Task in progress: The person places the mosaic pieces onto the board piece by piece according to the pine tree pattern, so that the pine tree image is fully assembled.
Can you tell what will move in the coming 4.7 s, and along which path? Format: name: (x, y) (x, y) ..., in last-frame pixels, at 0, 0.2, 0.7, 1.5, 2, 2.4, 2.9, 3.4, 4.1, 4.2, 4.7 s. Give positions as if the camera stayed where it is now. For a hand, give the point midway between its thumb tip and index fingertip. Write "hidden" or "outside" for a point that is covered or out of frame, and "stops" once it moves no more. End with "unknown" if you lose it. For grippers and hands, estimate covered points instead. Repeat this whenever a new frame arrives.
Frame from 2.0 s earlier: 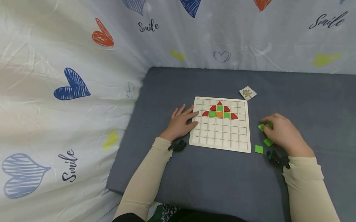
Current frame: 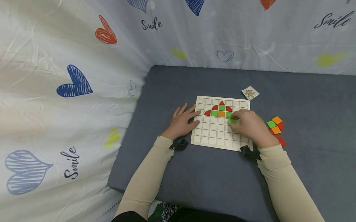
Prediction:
green square tile: (233, 121) (227, 122) (222, 123) stops
right hand: (230, 121) (226, 123) (221, 123) (220, 123) (221, 124) (227, 126) (243, 125) (261, 123) (280, 125) stops

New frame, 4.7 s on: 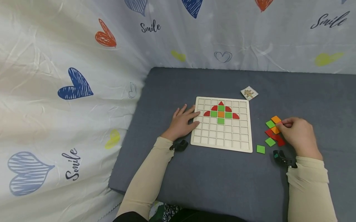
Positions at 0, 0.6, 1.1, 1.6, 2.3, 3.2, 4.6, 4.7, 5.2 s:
red quarter-circle tile: (280, 124) (280, 119) (266, 118) (253, 116) (239, 117) (228, 121) stops
right hand: (280, 125) (281, 120) (265, 119) (252, 118) (239, 119) (227, 121) (231, 118) (233, 118) (251, 112)

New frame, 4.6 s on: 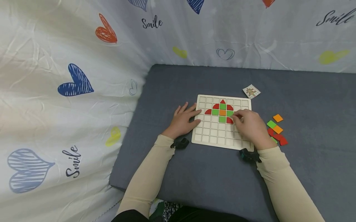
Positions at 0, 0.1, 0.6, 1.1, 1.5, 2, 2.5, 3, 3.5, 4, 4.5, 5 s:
red quarter-circle tile: (271, 131) (271, 131) (271, 131) (271, 131) (270, 130) (269, 129) (260, 128) (247, 122) (230, 118) (221, 117) (216, 118) (215, 119)
right hand: (232, 117) (235, 116) (253, 111) (265, 123) (268, 132) (265, 131) (257, 131) (245, 124) (228, 120) (218, 119) (214, 120) (214, 121)

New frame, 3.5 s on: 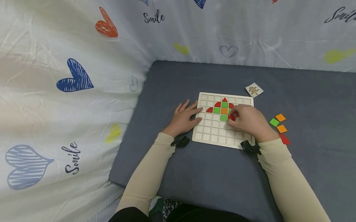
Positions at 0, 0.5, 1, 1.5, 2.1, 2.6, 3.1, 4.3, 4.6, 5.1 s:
red quarter-circle tile: (233, 117) (223, 116) (218, 117) stops
right hand: (230, 119) (220, 117) (216, 119) (215, 119) (215, 120) (216, 120) (226, 119) (261, 122) (267, 123) (277, 123)

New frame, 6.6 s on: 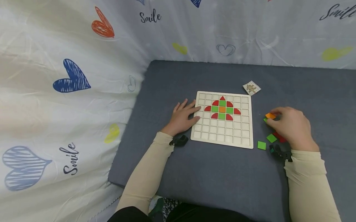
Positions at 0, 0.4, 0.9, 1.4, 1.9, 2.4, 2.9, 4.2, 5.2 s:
orange square tile: (270, 116) (250, 119) (234, 121) (224, 124) stops
green square tile: (266, 120) (266, 120) (266, 120) (266, 120) (266, 120) (266, 120) (266, 120) (269, 121) (254, 120)
right hand: (270, 118) (249, 120) (232, 123) (223, 126) (219, 126) (219, 126) (227, 127) (267, 122) (252, 121)

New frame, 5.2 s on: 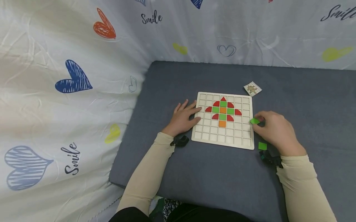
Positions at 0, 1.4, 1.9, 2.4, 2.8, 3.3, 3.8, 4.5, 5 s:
green square tile: (255, 121) (219, 122) (215, 123) stops
right hand: (253, 122) (218, 123) (214, 125) (215, 125) (218, 126) (228, 126) (243, 129) (259, 145) (259, 148)

